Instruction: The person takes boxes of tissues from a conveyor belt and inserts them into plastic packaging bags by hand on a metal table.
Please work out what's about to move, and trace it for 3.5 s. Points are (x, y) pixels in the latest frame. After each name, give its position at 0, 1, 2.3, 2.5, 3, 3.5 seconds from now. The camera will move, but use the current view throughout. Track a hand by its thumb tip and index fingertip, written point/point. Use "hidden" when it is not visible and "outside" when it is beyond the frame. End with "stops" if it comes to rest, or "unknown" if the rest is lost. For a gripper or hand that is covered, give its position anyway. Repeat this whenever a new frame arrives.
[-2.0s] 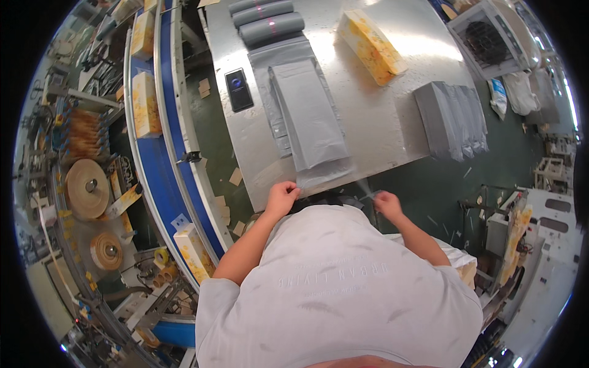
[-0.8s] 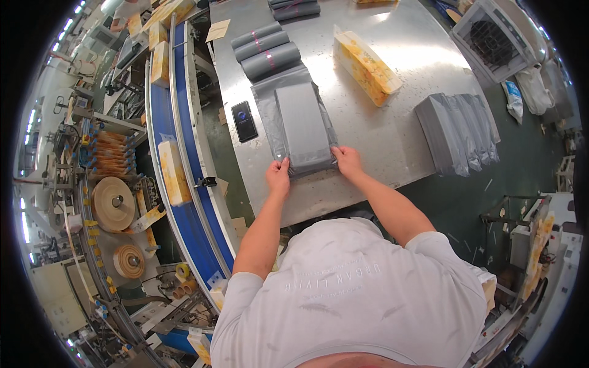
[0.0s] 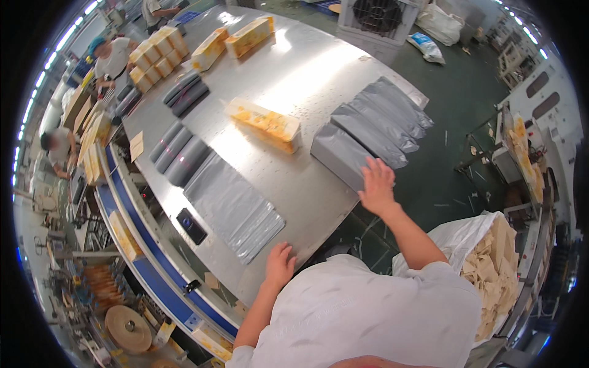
gray plastic mailer bag: (342, 158) (376, 135) stops
gray plastic mailer bag: (235, 204) (235, 204) (235, 204) (224, 197) (228, 191) (232, 192)
yellow floral tissue pack: hidden outside (255, 249) (257, 248) (265, 244) (260, 242)
left hand: (294, 259)/(291, 248) (233, 306)/(224, 303) (239, 232)/(221, 228) (231, 231)/(214, 226) (250, 226)/(234, 221) (240, 233)/(238, 233)
right hand: (359, 192)/(361, 171) (327, 186)/(325, 170) (274, 231)/(268, 221) (266, 213)/(256, 207) (270, 219)/(256, 212) (271, 208)/(274, 208)

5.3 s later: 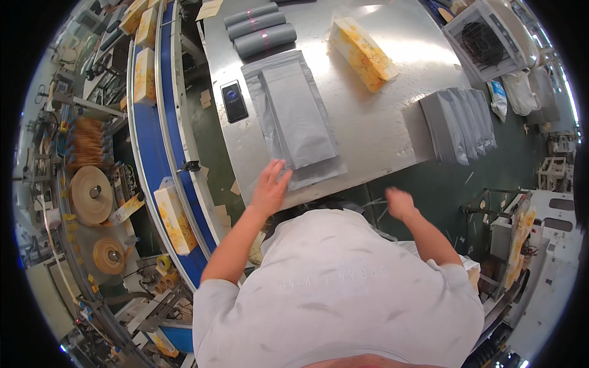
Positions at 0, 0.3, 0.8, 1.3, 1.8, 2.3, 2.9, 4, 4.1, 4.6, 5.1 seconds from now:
gray plastic mailer bag: (299, 118) (293, 111) (293, 100) (308, 107) (428, 127) (430, 132) stops
gray plastic mailer bag: hidden hidden hidden (286, 105) (286, 105) (286, 105) (286, 105) (286, 105) (289, 95) (296, 95) (294, 104)
yellow floral tissue pack: hidden hidden hidden hidden hidden (218, 300) (193, 263) (323, 153) (326, 152) (332, 157) (320, 159)
left hand: (283, 185)/(287, 177) (288, 175)/(294, 168) (278, 136)/(274, 144) (303, 149)/(291, 129) (302, 132)/(286, 112) (265, 187)/(252, 175) (203, 262)/(185, 260) (284, 131)/(263, 121) (284, 133)/(266, 120) (305, 140)/(290, 136) (290, 163)/(287, 161)
right hand: (392, 203)/(390, 197) (343, 161)/(332, 158) (328, 128)/(328, 130) (327, 133)/(334, 126) (438, 150)/(449, 140) (311, 138)/(306, 118) (317, 139)/(311, 118) (327, 144)/(323, 136) (326, 137)/(320, 130) (335, 143)/(322, 129) (334, 154)/(336, 153)

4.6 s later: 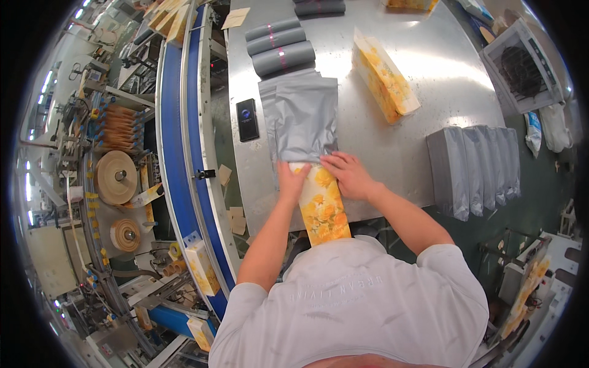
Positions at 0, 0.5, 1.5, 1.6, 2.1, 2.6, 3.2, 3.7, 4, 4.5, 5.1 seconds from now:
gray plastic mailer bag: (306, 122) (307, 129) (306, 136) (308, 146) (313, 156) (308, 151) (305, 154) (308, 157) (306, 156) (307, 157) (302, 147)
thin adhesive liner strip: hidden hidden hidden hidden hidden hidden hidden hidden (306, 221) (398, 257) hidden
left hand: (310, 169)/(298, 161) (296, 188)/(294, 185) (293, 202)/(295, 199) (297, 208)/(298, 202) (310, 201)/(304, 190) (308, 207)/(305, 207) (304, 210)/(300, 211) (305, 210)/(301, 210) (305, 209)/(301, 210) (295, 213)/(292, 208) (291, 212)/(293, 207)
right hand: (339, 177)/(327, 161) (342, 184)/(344, 183) (296, 204)/(297, 201) (311, 215)/(312, 213) (372, 238)/(374, 238) (311, 225)/(309, 223) (315, 225)/(315, 221) (318, 231)/(325, 226) (308, 221)/(314, 221) (410, 265)/(411, 262) (350, 198)/(341, 196)

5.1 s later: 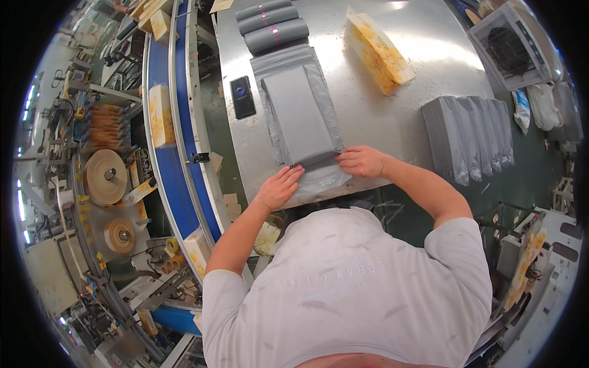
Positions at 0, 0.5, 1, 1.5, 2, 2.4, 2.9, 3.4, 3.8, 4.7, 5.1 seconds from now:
gray plastic mailer bag: (300, 121) (302, 103) (345, 127) (426, 140) (442, 140) (443, 135) stops
yellow floral tissue pack: hidden hidden hidden hidden hidden hidden (205, 292) (202, 260) (143, 207) (321, 162) (319, 165)
left hand: (294, 188)/(296, 182) (282, 140)/(279, 144) (321, 173)/(320, 157) (341, 177)/(345, 164) (318, 200)/(325, 178) (318, 200)/(324, 179) (219, 197)/(213, 191) (217, 262)/(198, 258) (180, 200)/(153, 191) (299, 143)/(297, 125) (301, 155)/(294, 144)
right hand: (353, 168)/(344, 167) (335, 126)/(337, 131) (366, 162)/(377, 149) (384, 161)/(398, 143) (415, 146)/(428, 138) (420, 144)/(429, 137) (401, 156)/(408, 146) (371, 142)/(380, 134) (343, 140)/(353, 123) (330, 137)/(320, 117) (337, 139)/(333, 127)

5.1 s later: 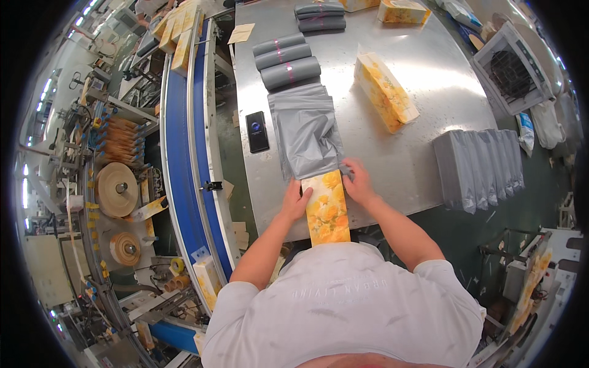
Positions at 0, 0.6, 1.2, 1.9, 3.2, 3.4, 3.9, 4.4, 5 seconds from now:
gray plastic mailer bag: (309, 140) (325, 168) (319, 146) (319, 160) (313, 140) (316, 138) (358, 167) (428, 171) (432, 176)
yellow floral tissue pack: (326, 202) (316, 229) hidden hidden hidden hidden hidden hidden hidden
left hand: (310, 190)/(304, 180) (297, 223)/(296, 220) (300, 212)/(298, 213) (303, 231)/(303, 230) (296, 188)/(292, 190) (294, 171)/(291, 173) (334, 218)/(335, 199) (337, 228)/(341, 218) (219, 271)/(203, 270)
right hand: (344, 177)/(340, 165) (348, 224)/(349, 224) (310, 211)/(308, 205) (407, 262)/(408, 259) (345, 178)/(345, 178) (341, 164)/(346, 166) (381, 195)/(392, 183) (416, 194)/(425, 179) (371, 195)/(377, 176)

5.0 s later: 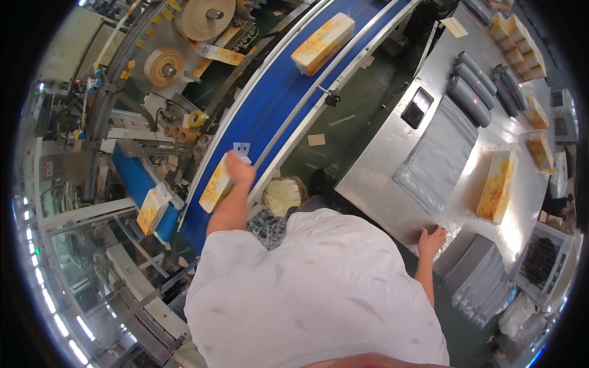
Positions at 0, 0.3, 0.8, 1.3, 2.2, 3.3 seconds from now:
gray plastic mailer bag: (437, 156) (437, 156) (437, 156) (447, 148) (444, 152) (436, 175)
yellow floral tissue pack: (221, 182) (240, 158) (404, 169) (405, 207) (406, 203) hidden
left hand: (251, 165)/(237, 150) (242, 165)/(231, 149) (394, 165)/(396, 141) (419, 173)/(423, 149) (408, 171)/(405, 168) (377, 198)/(379, 197)
right hand: (426, 231)/(441, 225) (423, 233)/(436, 228) (418, 206)/(431, 195) (431, 205)/(437, 193) (429, 204)/(429, 206) (381, 212)/(383, 213)

